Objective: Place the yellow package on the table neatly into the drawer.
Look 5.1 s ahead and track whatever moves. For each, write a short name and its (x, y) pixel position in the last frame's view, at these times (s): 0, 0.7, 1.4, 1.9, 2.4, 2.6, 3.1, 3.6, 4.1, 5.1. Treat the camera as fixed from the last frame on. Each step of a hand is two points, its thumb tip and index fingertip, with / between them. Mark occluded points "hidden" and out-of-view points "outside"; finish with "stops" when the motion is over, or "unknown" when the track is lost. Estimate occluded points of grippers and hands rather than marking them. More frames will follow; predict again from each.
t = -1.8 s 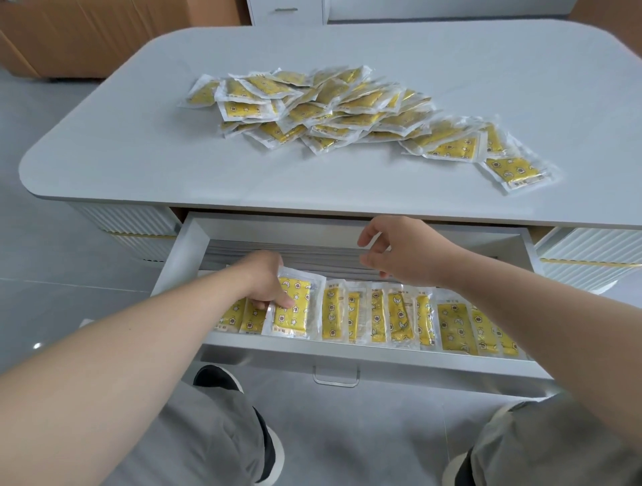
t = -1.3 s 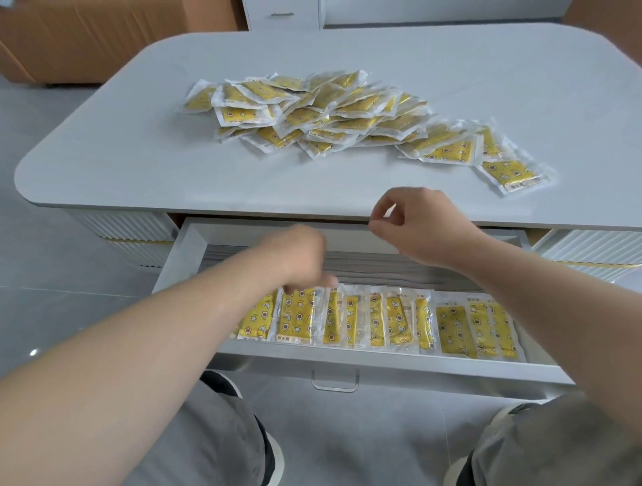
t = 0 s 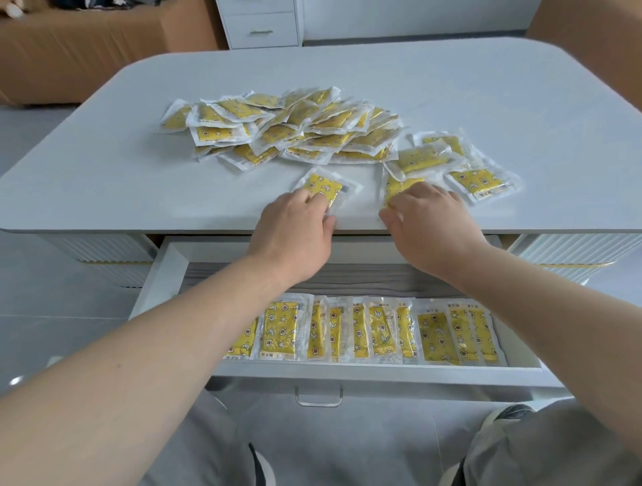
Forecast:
yellow packet in clear wrapper: (323, 189) (326, 222) (329, 216) (315, 245) (299, 316) (303, 326) stops
yellow packet in clear wrapper: (403, 188) (385, 214) (386, 216) (379, 219) (359, 262) (362, 274) (361, 286) (339, 333) stops
yellow packet in clear wrapper: (177, 118) (177, 118) (177, 118) (177, 118) (177, 118) (177, 118) (177, 118) (177, 118) (177, 118) (191, 130)
left hand: (330, 212)/(320, 212) (336, 222)/(315, 195) (326, 223)/(323, 163) (319, 235)/(313, 222) (299, 310)/(296, 296) (307, 319)/(305, 309) (306, 323)/(301, 284) (299, 283)/(297, 263) (266, 139)/(258, 167) (227, 124)/(210, 130)
right hand: (388, 207)/(395, 214) (366, 228)/(383, 194) (372, 221)/(399, 178) (386, 218)/(379, 172) (353, 251)/(367, 234) (360, 260)/(364, 244) (366, 273)/(364, 258) (341, 324)/(348, 302) (288, 238)/(322, 253) (242, 122)/(251, 122)

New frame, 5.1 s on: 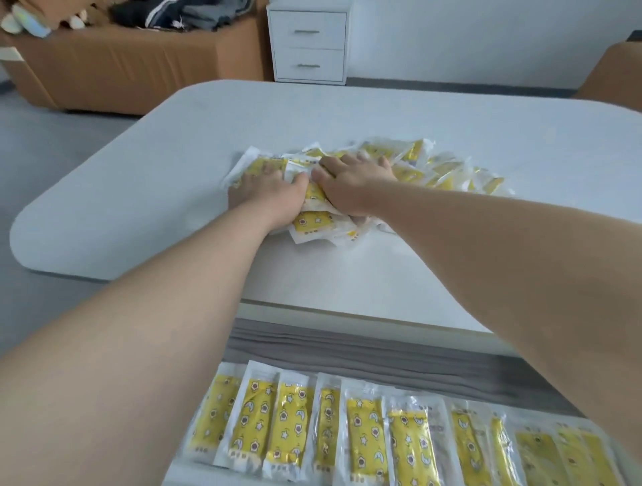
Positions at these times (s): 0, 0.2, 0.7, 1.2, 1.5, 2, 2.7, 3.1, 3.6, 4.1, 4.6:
yellow packet in clear wrapper: hidden hidden hidden (379, 245) (373, 241) (364, 207) (485, 316) (474, 362) (476, 388) (518, 425) (506, 460)
yellow packet in clear wrapper: hidden hidden hidden (501, 290) (506, 295) (598, 329) (574, 462) outside outside stops
yellow packet in clear wrapper: (256, 170) (267, 191) (278, 210) (279, 216) stops
left hand: (302, 170)/(276, 171) (322, 197)/(288, 192) (358, 208)/(302, 196) (397, 261)/(361, 244) (387, 252)/(345, 220) (349, 227)/(344, 216) (485, 325)/(470, 319) (482, 384)/(458, 350) (480, 408)/(467, 385) (500, 391)/(481, 383) (458, 339)/(450, 351)
right hand: (320, 170)/(322, 167) (341, 192)/(340, 182) (389, 219)/(387, 192) (447, 290)/(477, 260) (462, 301)/(493, 245) (518, 287)/(524, 261) (519, 413)/(511, 388) (490, 450)/(479, 420) (517, 447)/(492, 398) (537, 422)/(525, 401) (509, 453)/(521, 409)

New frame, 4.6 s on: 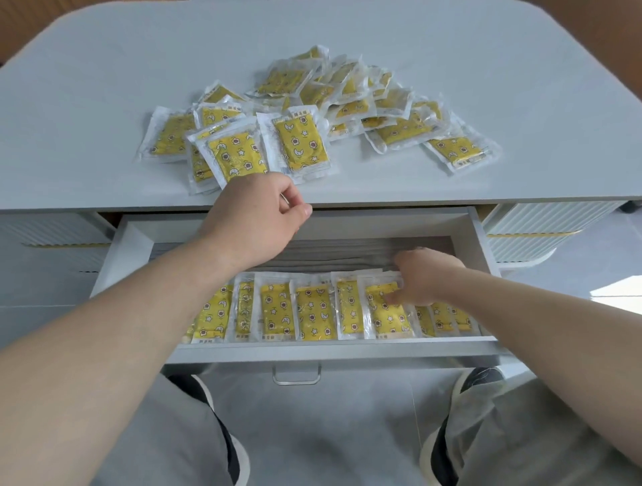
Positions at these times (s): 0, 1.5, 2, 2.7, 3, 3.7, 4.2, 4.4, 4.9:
yellow packet in clear wrapper: (238, 155) (241, 154) (244, 158) (253, 145) (266, 140) (350, 203) (346, 231) (345, 229) (367, 250)
yellow packet in clear wrapper: (300, 140) (300, 140) (329, 167) (333, 209) (352, 180) (432, 241) (423, 305) (421, 309) (418, 309)
left hand: (308, 204)/(301, 214) (261, 178)/(219, 152) (250, 188)/(210, 140) (239, 184)/(239, 171) (260, 151)/(256, 160) (365, 225)/(343, 212) (351, 243)/(341, 225) (349, 240)/(342, 225) (360, 274)/(360, 245)
right hand: (383, 299)/(399, 270) (324, 167)/(326, 157) (367, 180)/(370, 160) (381, 233)/(352, 215) (381, 186)/(366, 177) (423, 234)/(423, 217) (421, 294)/(413, 272) (420, 297)/(418, 272) (388, 260)/(388, 220)

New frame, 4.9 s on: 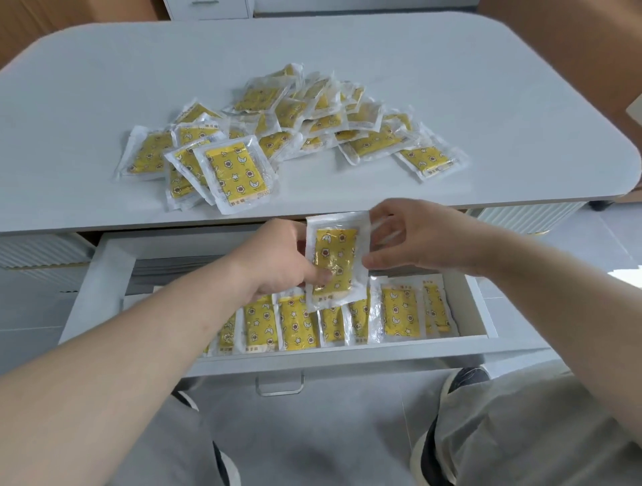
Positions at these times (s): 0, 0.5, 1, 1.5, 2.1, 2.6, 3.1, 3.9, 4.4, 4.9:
yellow packet in clear wrapper: (335, 260) (425, 300) (417, 312) (414, 324) stops
yellow packet in clear wrapper: (237, 172) (237, 172) (237, 172) (237, 172) (236, 174) (274, 200) (281, 209) (313, 266) (316, 275) (321, 281)
yellow packet in clear wrapper: (425, 158) (425, 158) (425, 158) (425, 158) (397, 165) (359, 193) (360, 193) (394, 300) (388, 307) (386, 311)
left hand: (336, 282)/(335, 254) (327, 264)/(321, 248) (319, 251)/(316, 240) (290, 218)/(287, 204) (286, 216)/(254, 184) (283, 206)/(279, 183) (290, 213)/(286, 203) (315, 251)/(321, 215) (321, 259)/(323, 229) (321, 265)/(324, 237)
right hand: (360, 268)/(360, 229) (411, 277)/(419, 271) (412, 293)/(413, 273) (375, 228)/(367, 245) (390, 182)/(397, 194) (355, 202)/(366, 170) (355, 216)/(361, 143) (389, 296)/(390, 279) (382, 311)/(386, 275) (394, 323)/(386, 279)

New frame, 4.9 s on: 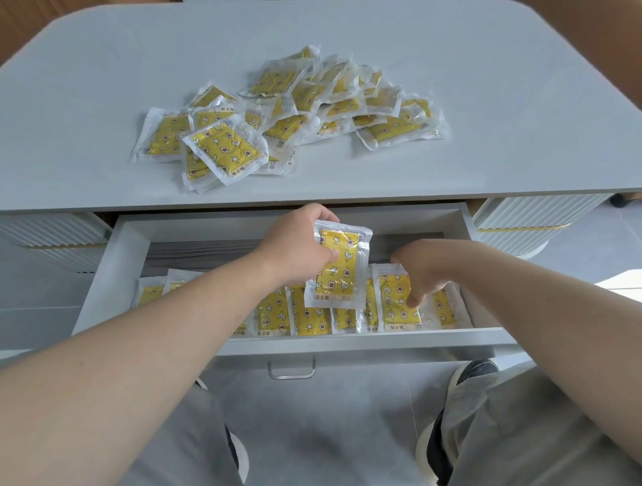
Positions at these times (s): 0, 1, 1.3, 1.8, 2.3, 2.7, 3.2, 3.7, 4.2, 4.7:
yellow packet in clear wrapper: (338, 265) (374, 299) stops
yellow packet in clear wrapper: (226, 148) (226, 148) (226, 148) (239, 146) (282, 171) (298, 186) (300, 187) (303, 195) (267, 270) (270, 285)
yellow packet in clear wrapper: (393, 127) (393, 127) (393, 127) (392, 129) (393, 142) (387, 150) (376, 165) (365, 168) (330, 223) (342, 302)
left hand: (336, 251)/(339, 224) (296, 184)/(295, 172) (299, 191)/(292, 163) (304, 195)/(274, 165) (293, 192)/(276, 167) (298, 189)/(288, 187) (308, 198)/(281, 154) (303, 202)/(291, 191) (276, 268)/(275, 246) (276, 277)/(281, 250)
right hand: (406, 313)/(398, 269) (371, 290)/(382, 265) (375, 272)/(370, 252) (358, 169)/(378, 138) (347, 174)/(371, 177) (360, 168)/(373, 153) (370, 176)/(384, 152) (362, 185)/(374, 110) (332, 220)/(335, 219) (341, 299)/(343, 279)

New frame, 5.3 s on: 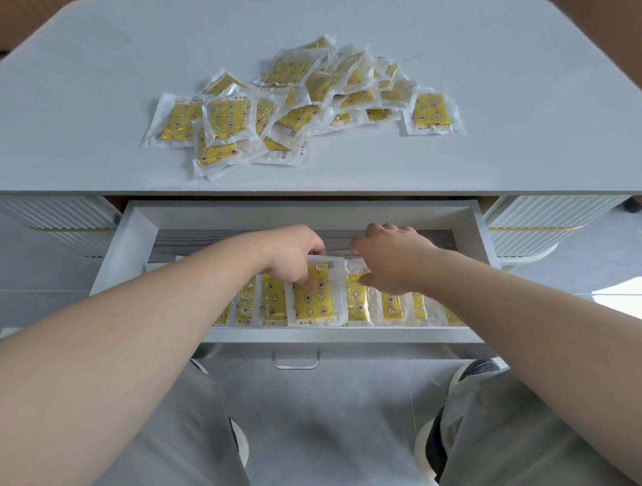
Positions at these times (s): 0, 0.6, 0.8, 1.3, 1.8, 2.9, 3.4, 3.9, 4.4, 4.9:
yellow packet in clear wrapper: (228, 117) (228, 117) (228, 117) (228, 117) (233, 114) (305, 183) (288, 291) (279, 294) (269, 314) hidden
yellow packet in clear wrapper: (431, 110) (431, 110) (431, 110) (429, 107) (398, 147) (374, 159) (357, 178) (341, 196) (272, 265) (247, 294)
left hand: (318, 291)/(321, 269) (318, 293)/(317, 257) (313, 257)/(319, 239) (306, 175)/(265, 145) (298, 165)/(257, 135) (321, 188)/(310, 147) (308, 280)/(306, 268) (297, 290)/(278, 260) (214, 270)/(214, 252) (169, 276)/(183, 266)
right hand: (356, 278)/(355, 249) (365, 262)/(354, 254) (367, 228)/(356, 237) (395, 147)/(419, 130) (382, 160)/(385, 179) (362, 186)/(383, 103) (365, 183)/(363, 118) (356, 194)/(349, 157) (282, 248)/(280, 221) (260, 291)/(254, 254)

